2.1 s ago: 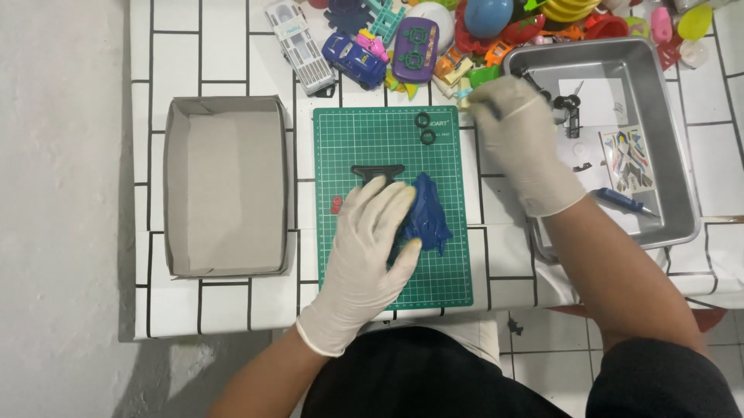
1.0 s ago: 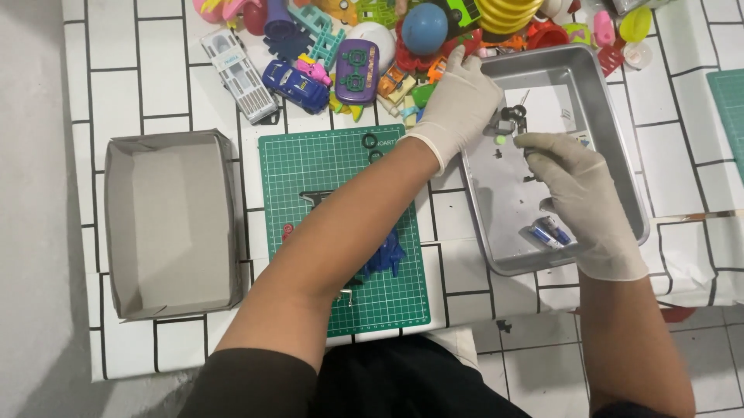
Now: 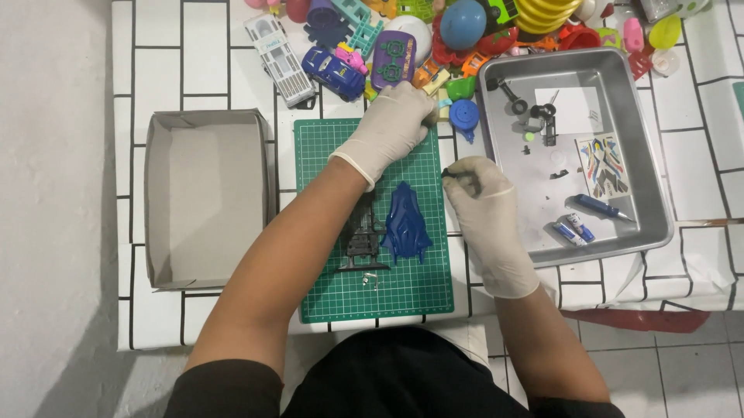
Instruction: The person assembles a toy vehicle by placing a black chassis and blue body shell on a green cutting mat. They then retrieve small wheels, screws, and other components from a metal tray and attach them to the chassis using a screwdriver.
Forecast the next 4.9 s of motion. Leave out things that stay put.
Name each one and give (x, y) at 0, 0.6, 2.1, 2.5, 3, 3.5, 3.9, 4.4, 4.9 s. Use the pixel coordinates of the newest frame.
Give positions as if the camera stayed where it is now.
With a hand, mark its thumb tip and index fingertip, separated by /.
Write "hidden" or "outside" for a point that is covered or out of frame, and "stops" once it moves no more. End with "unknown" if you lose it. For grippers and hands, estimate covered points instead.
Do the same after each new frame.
black rubber tire: (518, 106) (518, 106) (518, 106) (521, 105) (525, 104) (431, 125) (408, 125) (384, 125) (390, 129)
black wheel hub: (448, 174) (437, 147) (428, 142) stops
left hand: (421, 131)/(422, 121) (405, 152)/(408, 128) (405, 148)/(408, 130) (405, 152)/(406, 131) (409, 155)/(405, 128) (399, 152)/(407, 129) (385, 141)/(395, 113) (374, 137)/(377, 132) (380, 134)/(379, 131)
right hand: (445, 183)/(447, 171) (429, 149)/(427, 139) (452, 139)/(446, 125) (523, 114)/(519, 107) (524, 103)/(525, 105) (433, 134)/(431, 113) (412, 137)/(407, 115) (390, 137)/(386, 126) (585, 114)/(568, 102)

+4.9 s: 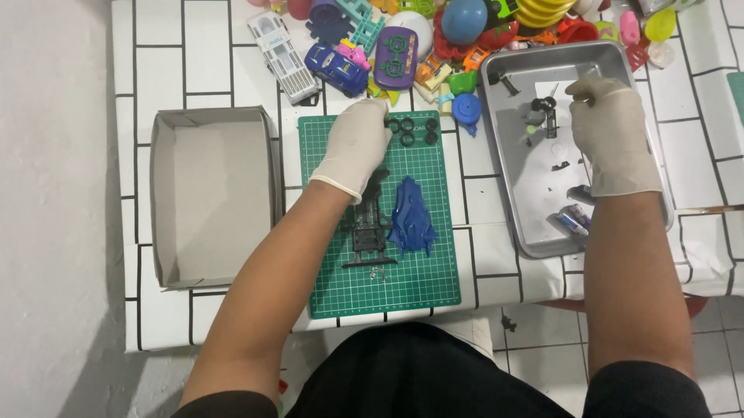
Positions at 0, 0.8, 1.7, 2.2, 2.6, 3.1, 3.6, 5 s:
black rubber tire: (549, 103) (525, 82) (391, 133) (393, 137) (394, 140) (394, 140) hidden hidden
black wheel hub: (494, 79) (494, 79) (494, 79) (494, 79) hidden hidden hidden (416, 121)
black wheel hub: (536, 104) (536, 104) (536, 104) (536, 104) (542, 104) (559, 95) (517, 121) (444, 149)
left hand: (383, 130)/(382, 127) (382, 134)/(385, 122) (379, 141)/(386, 126) (409, 126)/(405, 114) (484, 81)/(496, 80) (489, 65)/(492, 59) (433, 92)/(438, 92) (412, 133)/(421, 112)
right hand: (585, 106)/(568, 94) (527, 85)/(523, 77) (400, 145)/(396, 131) (569, 101)/(554, 88) (557, 108)/(527, 102) (558, 99)/(548, 89) (512, 136)/(514, 110) (442, 159)/(443, 139)

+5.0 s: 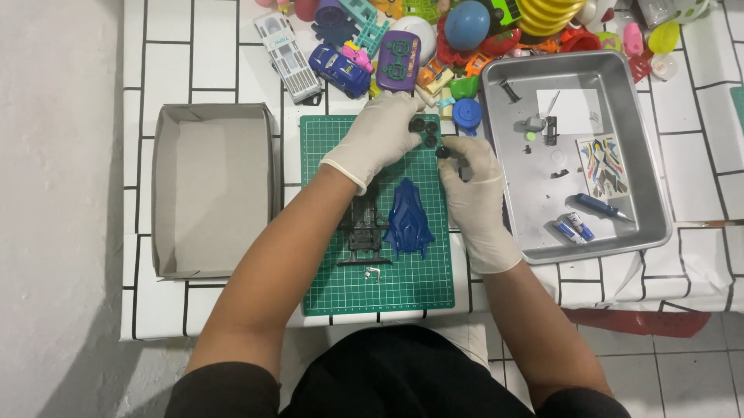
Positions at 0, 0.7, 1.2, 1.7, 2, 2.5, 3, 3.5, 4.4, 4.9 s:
black wheel hub: (443, 152) (413, 138) (415, 136) (420, 138) (420, 138) (421, 138) (423, 138) (426, 139) (419, 138) (419, 138)
wide black plastic cover: (551, 130) (551, 130) (551, 130) (551, 130) (551, 130) (551, 130) (551, 130) (551, 130) (505, 106) (415, 118)
left hand: (413, 135)/(423, 116) (408, 148)/(419, 107) (404, 147)/(419, 107) (415, 149)/(419, 114) (415, 148)/(416, 122) (413, 149)/(416, 124) (401, 150)/(413, 123) (404, 149)/(417, 115) (347, 134)/(349, 111) (332, 125)/(338, 120)
right hand: (441, 162)/(442, 142) (427, 146)/(419, 133) (429, 146)/(421, 131) (440, 153)/(450, 117) (435, 149)/(442, 114) (433, 148)/(439, 114) (432, 148)/(437, 113) (429, 150)/(435, 115) (525, 110)/(514, 105) (357, 128)/(353, 128)

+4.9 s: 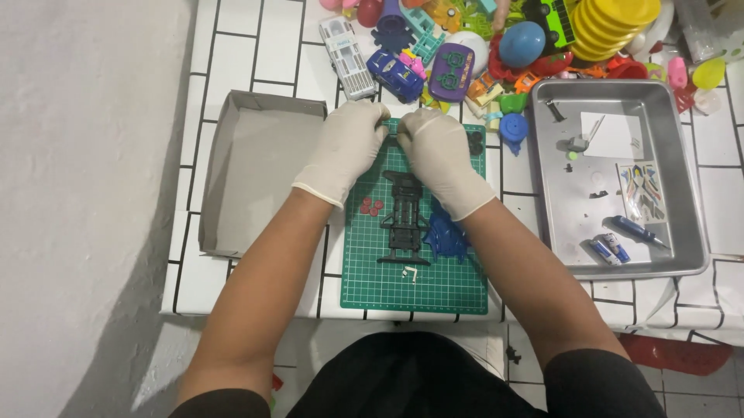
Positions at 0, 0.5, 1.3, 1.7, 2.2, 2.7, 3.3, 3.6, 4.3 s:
wide black plastic cover: (463, 128) (387, 132) stops
narrow black plastic clip: (555, 110) (555, 110) (544, 102) (400, 145) stops
left hand: (382, 128)/(388, 124) (378, 133)/(382, 126) (373, 133)/(381, 116) (370, 137)/(383, 132) (380, 136)/(387, 123) (396, 164)/(403, 150) (384, 195)/(391, 185) (366, 216)/(377, 205) (366, 224)/(377, 216)
right hand: (405, 132)/(400, 132) (442, 103)/(441, 98) (532, 102)/(526, 93) (411, 146)/(406, 144) (527, 104)/(517, 95) (578, 131)/(568, 127) (580, 113)/(569, 112) (567, 108)/(560, 103) (572, 107)/(561, 114)

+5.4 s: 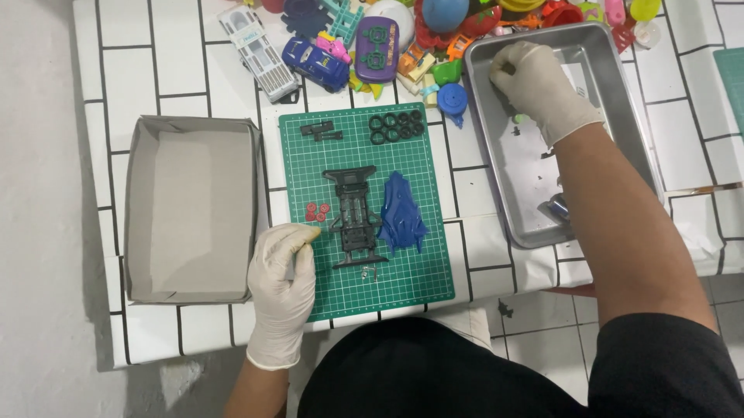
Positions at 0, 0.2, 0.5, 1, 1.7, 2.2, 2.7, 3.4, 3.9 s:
left hand: (304, 241)/(315, 232) (307, 239)/(317, 231) (325, 231)/(334, 225) (331, 256)/(339, 249) (309, 269)/(319, 260) (308, 268)/(317, 259) (310, 273)/(314, 256) (309, 262)/(300, 242) (308, 263)/(298, 244)
right hand: (504, 73)/(492, 80) (533, 87)/(526, 87) (562, 164)/(548, 163) (545, 176)/(543, 185) (515, 170)/(505, 175) (534, 172)/(514, 168) (484, 173)/(475, 174) (326, 231)/(320, 235) (334, 233)/(323, 235)

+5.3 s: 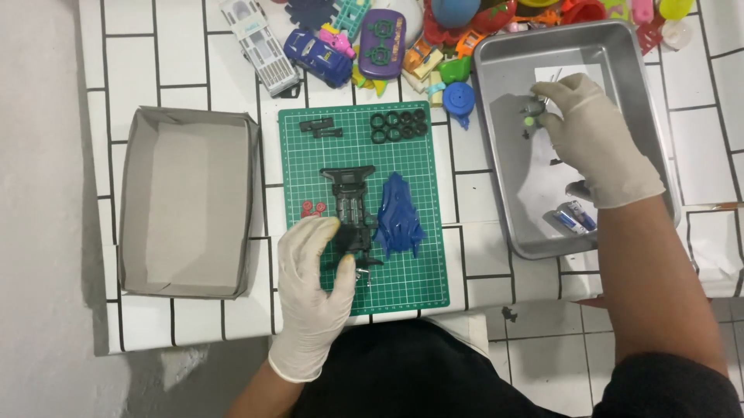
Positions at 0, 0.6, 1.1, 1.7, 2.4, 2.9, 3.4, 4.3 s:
small silver motor: (535, 107) (554, 88) (541, 87) (486, 232) (395, 274) (421, 275) (393, 261) (401, 267)
small green gear: (529, 121) (529, 121) hidden hidden (343, 283) (343, 275) hidden hidden
left hand: (347, 251)/(333, 224) (522, 136)/(523, 131) (506, 103)/(513, 100) (415, 205)/(408, 209) (343, 287)/(340, 286) (339, 285)/(334, 276) (362, 281)/(358, 264) (368, 278)/(359, 252)
right hand: (549, 115)/(535, 90) (553, 99)/(549, 82) (541, 94)/(537, 86) (478, 236)/(478, 230) (395, 278)/(386, 269) (416, 283)/(420, 262) (401, 276)/(392, 262) (404, 291)/(403, 250)

